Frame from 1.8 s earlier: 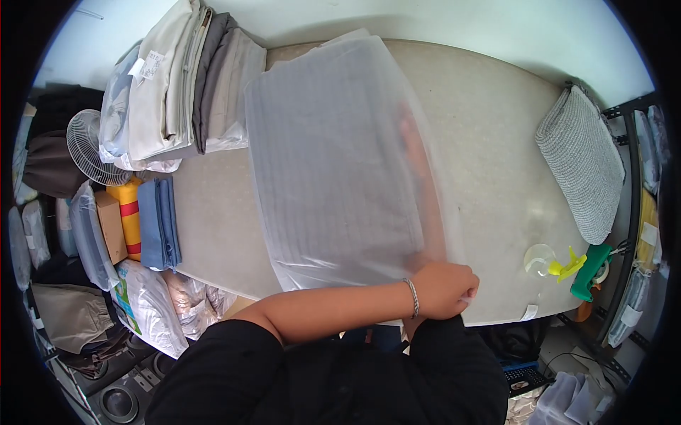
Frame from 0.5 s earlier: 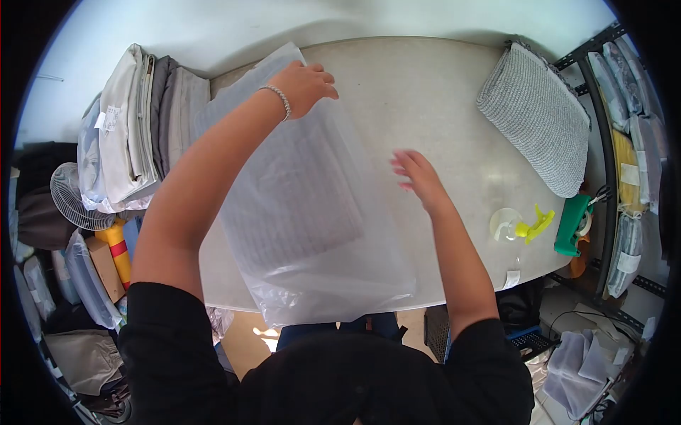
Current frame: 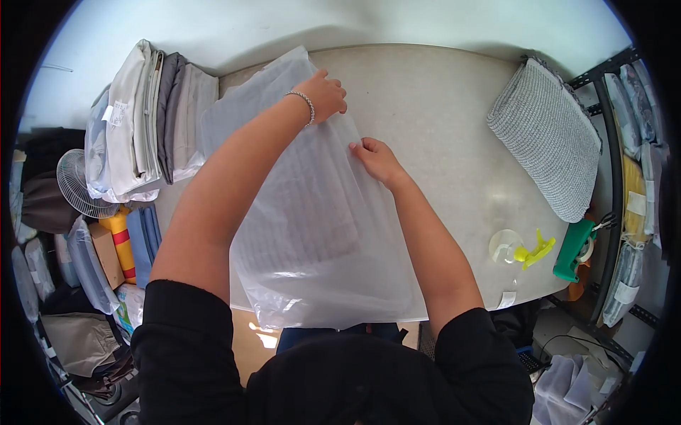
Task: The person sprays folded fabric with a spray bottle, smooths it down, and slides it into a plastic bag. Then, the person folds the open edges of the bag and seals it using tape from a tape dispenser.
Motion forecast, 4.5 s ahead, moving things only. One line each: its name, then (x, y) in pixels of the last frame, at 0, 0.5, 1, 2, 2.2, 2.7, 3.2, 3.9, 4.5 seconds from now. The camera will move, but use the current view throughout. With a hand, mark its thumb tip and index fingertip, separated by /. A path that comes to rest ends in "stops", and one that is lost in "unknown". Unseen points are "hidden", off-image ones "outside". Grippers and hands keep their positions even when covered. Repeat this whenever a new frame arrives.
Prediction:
translucent plastic bag with folded grey striped fabric: (303, 197) (314, 201) (313, 205) (293, 235) (294, 235) (295, 248) (289, 248) (291, 248) (296, 269)
left hand: (325, 106)/(338, 110) (361, 119)/(361, 122) (408, 246)/(403, 244) (350, 329)/(353, 323) (348, 313)/(350, 310) (311, 323)/(311, 320) (186, 279)/(193, 275) (197, 290)/(193, 288) (201, 302)/(196, 300)
right hand: (349, 141)/(352, 151) (377, 156)/(378, 167) (374, 267)/(368, 269) (406, 298)/(404, 288) (408, 296)/(408, 292) (404, 305)/(404, 309) (378, 312)/(369, 320) (351, 309)/(346, 315) (351, 329)/(349, 332)

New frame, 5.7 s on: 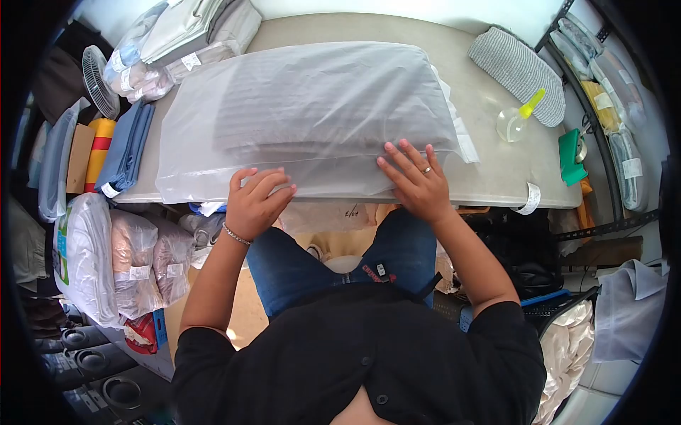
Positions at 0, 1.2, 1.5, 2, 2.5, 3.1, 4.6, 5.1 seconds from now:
translucent plastic bag with folded grey striped fabric: (317, 117) (291, 127) (292, 134) (304, 119) (295, 133) (316, 127) (318, 121) (320, 120)
left hand: (287, 188)/(290, 187) (150, 157)/(146, 153) (185, 196)/(202, 203) (146, 170)/(173, 175) (176, 190)/(174, 200) (239, 210)/(244, 193) (296, 164)/(273, 155) (289, 154)/(270, 152)
right hand: (395, 174)/(384, 158) (408, 159)/(410, 159) (414, 158)/(417, 160) (416, 156)/(421, 161) (411, 166)/(413, 166) (413, 171)/(414, 170) (406, 158)/(409, 161) (405, 158)/(409, 161)

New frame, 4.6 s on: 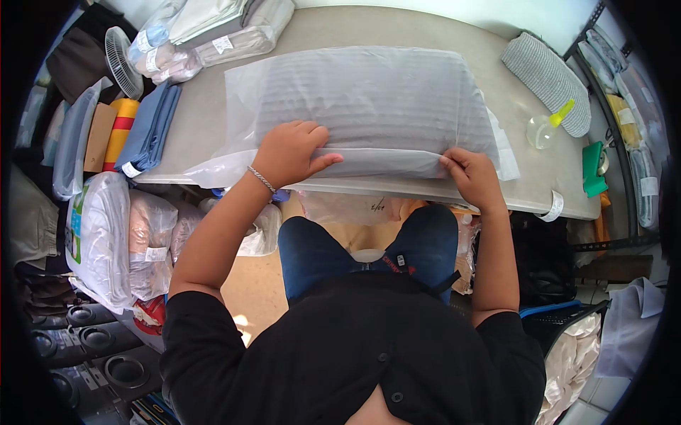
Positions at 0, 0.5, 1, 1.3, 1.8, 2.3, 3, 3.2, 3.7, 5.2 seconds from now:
translucent plastic bag with folded grey striped fabric: (356, 112) (360, 111) (383, 113) (390, 112) (391, 109) (391, 111) (388, 108) (390, 106) (394, 111) (393, 106)
green tape dispenser holding scissors: (595, 168) (595, 168) (595, 168) (595, 168) (595, 168) (595, 168) (595, 168) (595, 168) (596, 167) (554, 204)
left hand: (338, 153)/(314, 142) (331, 143)/(311, 139) (326, 138)/(312, 135) (318, 136)/(305, 134) (317, 135)/(304, 134) (314, 134)/(301, 132) stops
right hand: (446, 157)/(447, 159) (445, 156)/(448, 159) (465, 175)/(475, 173) (470, 180)/(480, 175) (479, 176)/(482, 172) (487, 172)/(487, 169) (481, 164)/(485, 164) (480, 162)/(487, 163) (583, 169)/(597, 188) (554, 234)/(568, 229)

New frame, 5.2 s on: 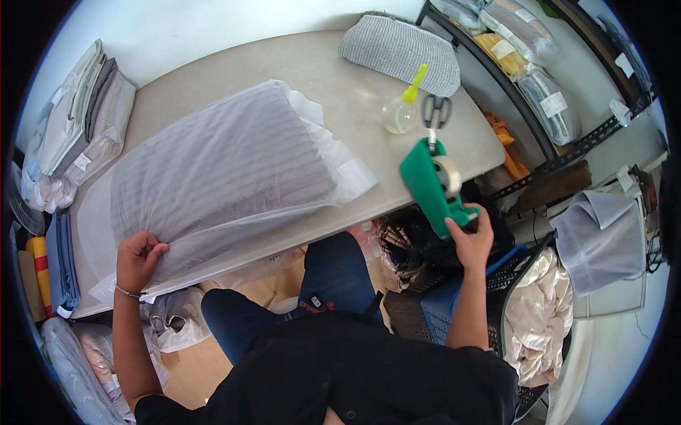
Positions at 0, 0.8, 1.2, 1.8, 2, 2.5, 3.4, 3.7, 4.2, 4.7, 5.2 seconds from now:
translucent plastic bag with folded grey striped fabric: (221, 175) (219, 182) (220, 183) (219, 186) (214, 189) (209, 192) (207, 190) (202, 188) (201, 188) (200, 188) (193, 192)
green tape dispenser holding scissors: (435, 188) (380, 116) stops
strip of clear tape: hidden hidden hidden (400, 144) (400, 145) (352, 218) (309, 196) (303, 183) (311, 170) (306, 179) (284, 187)
right hand: (448, 218)/(464, 205) (401, 110)/(396, 118) (407, 105)/(399, 114) (400, 148)/(397, 152) (396, 144)/(398, 151) (337, 215)/(344, 214) (298, 199)/(311, 196) (293, 189)/(310, 184) (303, 182)/(324, 149) (311, 190)/(309, 185) (268, 225)/(261, 190)

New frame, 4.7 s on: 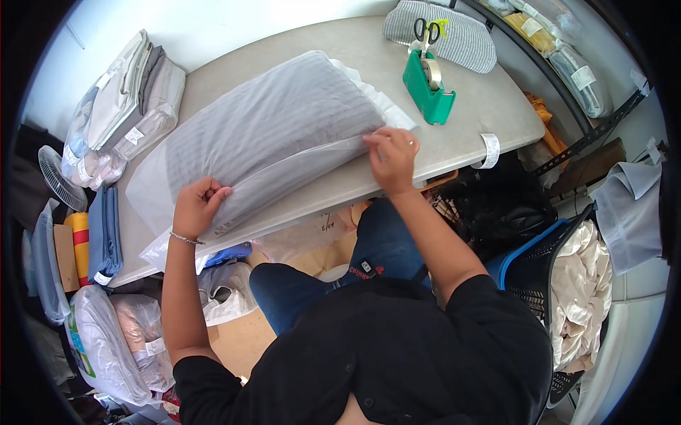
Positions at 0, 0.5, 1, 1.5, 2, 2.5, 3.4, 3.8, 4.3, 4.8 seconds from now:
translucent plastic bag with folded grey striped fabric: (268, 138) (261, 141) (257, 142) (246, 149) (221, 161) (215, 169) (205, 178) (209, 178) (214, 174) (225, 168)
strip of clear tape: (367, 133) (349, 135) (348, 135) (345, 136) hidden hidden hidden hidden hidden hidden
left hand: (226, 187)/(216, 195) (228, 187)/(216, 194) (228, 187)/(216, 193) (227, 185)/(216, 191) (219, 189)/(208, 192) (177, 216)/(173, 219) (139, 254)/(148, 241) (169, 263)/(167, 242) (151, 269)/(150, 262) (141, 248)/(153, 252)
right hand: (371, 144)/(370, 137) (332, 173)/(328, 138) (315, 181)/(316, 138) (358, 141)/(361, 127) (262, 172)/(259, 133) (219, 206)/(204, 171) (201, 207)/(186, 161) stops

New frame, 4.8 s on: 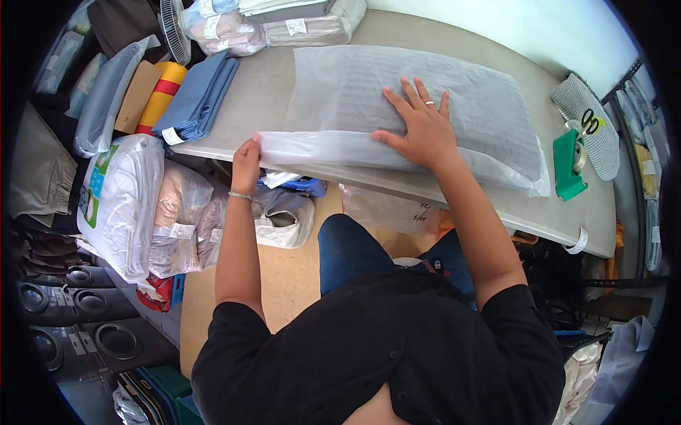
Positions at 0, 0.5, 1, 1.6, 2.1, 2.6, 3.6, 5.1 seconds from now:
translucent plastic bag with folded grey striped fabric: (402, 117) (404, 115) (404, 115) (403, 115) (393, 132) (378, 132) (359, 136) (365, 135)
left hand: (258, 132)/(267, 144) (273, 145)/(279, 143) (258, 146)/(264, 142) (273, 145)/(274, 144) (271, 222)/(269, 224) (258, 178)/(281, 181) (289, 215)/(296, 220) (274, 208)/(283, 211)

